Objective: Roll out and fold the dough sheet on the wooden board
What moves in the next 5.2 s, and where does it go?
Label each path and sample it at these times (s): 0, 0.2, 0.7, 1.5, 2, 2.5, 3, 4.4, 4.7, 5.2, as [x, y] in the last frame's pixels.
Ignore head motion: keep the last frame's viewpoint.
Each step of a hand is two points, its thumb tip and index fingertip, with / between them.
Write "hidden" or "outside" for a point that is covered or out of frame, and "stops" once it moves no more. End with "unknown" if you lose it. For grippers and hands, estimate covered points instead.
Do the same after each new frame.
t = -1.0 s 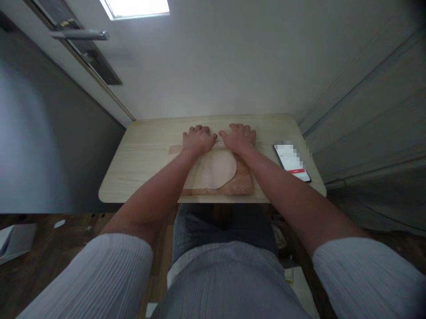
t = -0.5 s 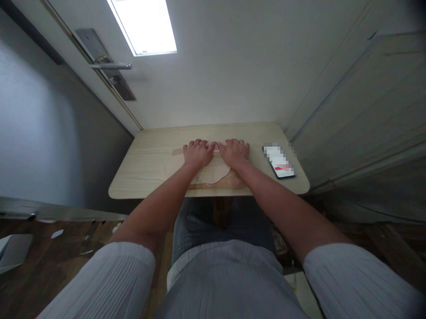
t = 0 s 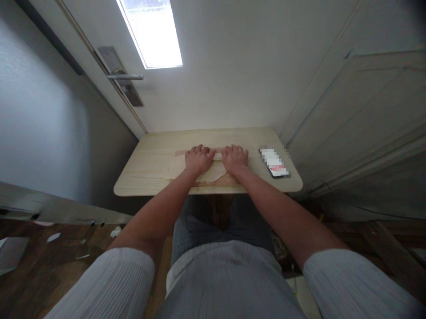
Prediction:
wooden rolling pin: [218, 157] [218, 157] [217, 154] [216, 147] [215, 149] [209, 145] [216, 143] [221, 161] [215, 168] [215, 171]
pale dough sheet: [201, 167] [201, 167] [201, 167] [201, 167] [201, 167] [201, 167] [201, 167] [196, 160] [197, 155] [197, 155]
brown wooden board: [206, 168] [206, 168] [206, 168] [206, 168] [206, 168] [206, 168] [206, 168] [201, 163] [202, 157] [202, 157]
right hand: [224, 149]/[227, 152] [223, 149]/[226, 151] [222, 143]/[225, 147] [218, 133]/[224, 135] [217, 136]/[222, 135] [220, 142]/[222, 144] [223, 146]/[223, 147] [234, 167]/[235, 164] [227, 173]/[223, 169] [219, 161]/[218, 154]

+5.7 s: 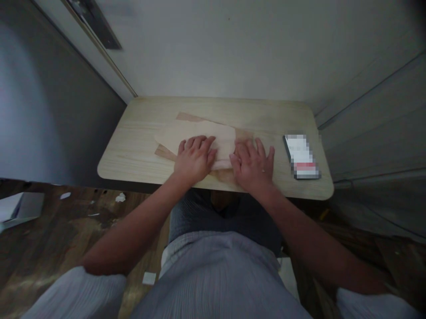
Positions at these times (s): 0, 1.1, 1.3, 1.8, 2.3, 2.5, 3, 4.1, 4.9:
wooden rolling pin: [223, 164] [226, 147] [224, 150] [222, 151] [219, 152] [220, 150] [216, 155] stops
left hand: [215, 151]/[215, 140] [211, 166]/[213, 166] [211, 164]/[212, 165] [220, 167]/[217, 162] [216, 160]/[214, 161] [214, 161]/[213, 159] [204, 160]/[200, 156] [201, 145]/[203, 135] [202, 147]/[203, 133]
right hand: [232, 157]/[234, 143] [237, 166]/[241, 159] [234, 169]/[238, 161] [234, 170]/[237, 162] [232, 172]/[234, 165] [233, 170]/[235, 162] [230, 170]/[231, 161] [227, 148]/[227, 139] [226, 146]/[227, 134]

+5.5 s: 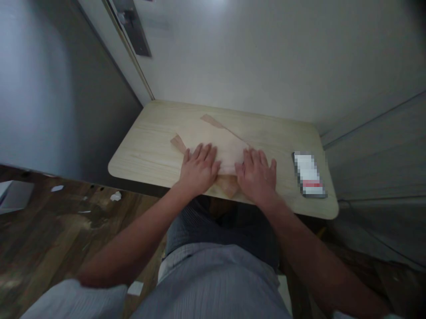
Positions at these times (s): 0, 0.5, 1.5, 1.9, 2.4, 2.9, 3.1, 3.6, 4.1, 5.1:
wooden rolling pin: [227, 169] [227, 168] [226, 161] [225, 171] [223, 168] [225, 162] [246, 150] [218, 155] [225, 152] [230, 150]
pale dough sheet: [212, 145] [212, 145] [212, 145] [212, 145] [212, 145] [212, 145] [209, 149] [205, 149] [209, 157] [209, 157]
left hand: [219, 158]/[218, 145] [221, 158]/[221, 144] [226, 147]/[224, 134] [224, 159]/[225, 145] [224, 148]/[222, 136] [201, 150]/[203, 140] [206, 168]/[205, 152] [206, 175]/[206, 163] [221, 138]/[218, 129] [226, 144]/[224, 132]
right hand: [238, 159]/[244, 146] [236, 156]/[245, 143] [233, 148]/[242, 136] [231, 163]/[240, 148] [231, 156]/[239, 144] [244, 176]/[245, 168] [253, 167]/[254, 160] [232, 162]/[231, 154] [232, 144]/[237, 135] [234, 147]/[245, 137]

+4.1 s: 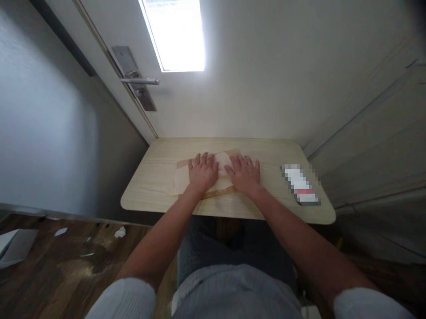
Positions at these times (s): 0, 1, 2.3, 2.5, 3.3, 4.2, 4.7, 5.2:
wooden rolling pin: [222, 175] [227, 172] [227, 171] [228, 175] [229, 196] [215, 183] [210, 176] [210, 172]
left hand: [217, 163]/[214, 156] [223, 168]/[219, 157] [220, 156]/[218, 153] [221, 163]/[219, 155] [222, 203]/[218, 186] [207, 189]/[205, 185] [204, 170]/[200, 162] [202, 159]/[198, 158]
right hand: [227, 167]/[231, 158] [229, 169]/[237, 159] [236, 156]/[240, 151] [235, 162]/[241, 153] [235, 204]/[242, 187] [225, 185]/[224, 177] [219, 167]/[222, 157] [216, 158]/[222, 157]

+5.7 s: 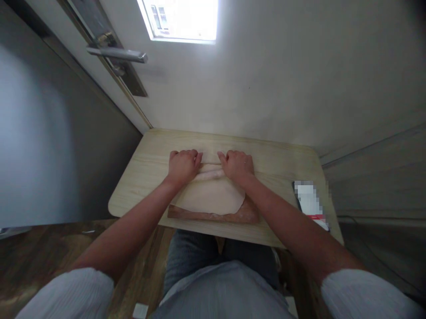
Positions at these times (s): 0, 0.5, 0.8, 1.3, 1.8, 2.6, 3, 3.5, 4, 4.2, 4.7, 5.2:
wooden rolling pin: [210, 175] [214, 185] [216, 189] [211, 186] [210, 174] [212, 166] [212, 177] [213, 197] [231, 196] [242, 185] [236, 171] [229, 166]
pale dough sheet: [208, 190] [209, 193] [209, 195] [209, 195] [209, 195] [209, 195] [209, 195] [209, 195] [208, 195] [207, 191] [207, 180] [209, 181]
brown wooden board: [212, 192] [213, 196] [213, 198] [213, 199] [213, 199] [213, 199] [213, 199] [213, 199] [214, 200] [213, 196] [213, 184] [214, 184]
left hand: [202, 155]/[197, 161] [202, 185]/[200, 178] [207, 196]/[203, 187] [205, 189]/[199, 174] [205, 163]/[204, 156] [206, 148]/[202, 152] [206, 170]/[205, 157] [203, 206]/[202, 189] [226, 231]/[223, 202] [230, 237]/[224, 200] [226, 206]/[223, 189] [220, 151]/[218, 144]
right hand: [220, 154]/[228, 161] [229, 180]/[235, 176] [229, 186]/[236, 181] [220, 179]/[226, 172] [217, 163]/[224, 162] [217, 146]/[226, 153] [217, 171]/[226, 159] [218, 214]/[226, 192] [246, 208]/[246, 201] [254, 199]/[255, 193] [248, 179]/[249, 174] [239, 159]/[242, 155]

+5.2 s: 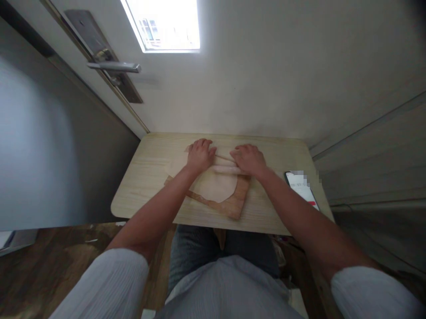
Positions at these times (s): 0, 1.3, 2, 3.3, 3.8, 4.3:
wooden rolling pin: [224, 162] [223, 183] [225, 191] [229, 184] [227, 191] [228, 200]
left hand: [215, 148]/[212, 143] [215, 174]/[215, 161] [215, 189]/[213, 172] [226, 168]/[226, 156] [225, 179]/[225, 165] [223, 192]/[222, 174]
right hand: [233, 155]/[236, 152] [232, 181]/[242, 165] [231, 197]/[240, 181] [237, 171]/[245, 158] [236, 183]/[244, 170] [234, 200]/[243, 183]

